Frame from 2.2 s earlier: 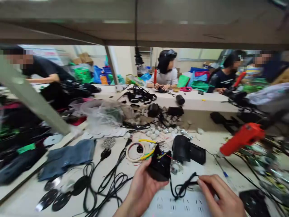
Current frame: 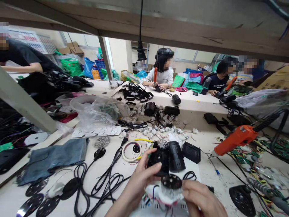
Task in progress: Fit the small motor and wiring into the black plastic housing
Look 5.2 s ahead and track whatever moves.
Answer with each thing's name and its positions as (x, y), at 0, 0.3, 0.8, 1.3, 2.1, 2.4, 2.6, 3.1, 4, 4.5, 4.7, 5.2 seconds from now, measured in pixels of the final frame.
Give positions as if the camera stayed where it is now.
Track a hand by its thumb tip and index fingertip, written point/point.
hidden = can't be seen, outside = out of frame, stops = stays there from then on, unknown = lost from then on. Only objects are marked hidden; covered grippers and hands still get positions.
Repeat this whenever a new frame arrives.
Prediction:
black plastic housing: (158, 159) (161, 163) (158, 160) (158, 159) (149, 152) (153, 161) (153, 166) (151, 168) (152, 169) stops
small motor with wired circuit board: (175, 162) (174, 155) (177, 153) (165, 154) (172, 145) (160, 149) (158, 155) (155, 160) (155, 162) stops
bundled black power cord: (178, 191) (179, 191) (179, 194) (179, 192) (174, 185) (172, 182) stops
left hand: (160, 162)/(156, 150) (173, 181)/(160, 154) (157, 162)/(154, 152) (167, 167)/(154, 147) (155, 161)/(142, 140) (160, 171)/(146, 146) (161, 173)/(148, 148) (157, 173)/(147, 150) (158, 173)/(148, 151) (157, 173)/(147, 152) (158, 174)/(148, 153) (159, 172)/(150, 153)

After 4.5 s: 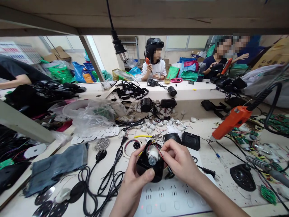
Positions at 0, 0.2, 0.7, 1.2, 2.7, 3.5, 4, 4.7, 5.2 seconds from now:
black plastic housing: (150, 163) (150, 164) (152, 164) (150, 166) (144, 162) (146, 158) (148, 158) (150, 158) (145, 156)
small motor with wired circuit board: (153, 156) (153, 157) (155, 156) (153, 159) (145, 158) (146, 157) (148, 157) (150, 158) (146, 157)
left hand: (154, 166)/(145, 147) (155, 167)/(146, 148) (156, 165)/(147, 148) (156, 168)/(147, 145) (150, 165)/(141, 149) (153, 172)/(143, 151) (153, 177)/(145, 153) (154, 180)/(146, 153) unknown
right hand: (162, 151)/(163, 155) (163, 151)/(164, 156) (163, 151)/(165, 156) (163, 153)/(160, 157) (166, 152)/(157, 147) (162, 161)/(154, 164) (155, 164)/(152, 167) (159, 165)/(153, 169) (163, 172)/(159, 157)

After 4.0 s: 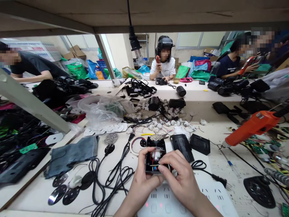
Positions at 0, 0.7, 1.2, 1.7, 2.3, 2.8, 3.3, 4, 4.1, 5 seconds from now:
black plastic housing: (155, 157) (157, 157) (153, 155) (148, 153) (148, 152) (149, 148) (150, 152) (152, 157) (153, 157) (162, 156)
small motor with wired circuit board: (156, 156) (158, 157) (153, 156) (148, 155) (149, 153) (149, 148) (151, 151) (154, 155) (154, 156) (164, 154)
bundled black power cord: (198, 166) (198, 166) (198, 166) (197, 166) (195, 169) (194, 168) (193, 167) (182, 186) stops
right hand: (163, 164)/(160, 167) (167, 166)/(160, 168) (170, 173)/(166, 157) (173, 164)/(166, 164) (162, 163)/(158, 164) (165, 170)/(154, 158) (166, 169)/(158, 170) (157, 160)/(153, 166) (162, 162)/(155, 169) (175, 166)/(169, 171)

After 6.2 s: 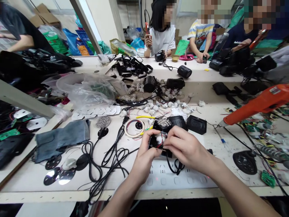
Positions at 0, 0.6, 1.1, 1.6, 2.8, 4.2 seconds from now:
black plastic housing: (160, 140) (155, 144) (156, 143) (159, 144) (159, 141) (156, 135)
small motor with wired circuit board: (160, 139) (155, 142) (156, 141) (158, 140) (158, 135) (157, 131)
left hand: (157, 152)/(157, 134) (148, 137)/(150, 135) (150, 137)/(151, 134) (152, 135)/(156, 130) (149, 128)/(156, 126) (147, 127)/(162, 128)
right hand: (168, 142)/(163, 148) (185, 148)/(175, 120) (179, 135)/(174, 121) (167, 135)/(167, 141) (173, 133)/(167, 137) (173, 130)/(166, 136)

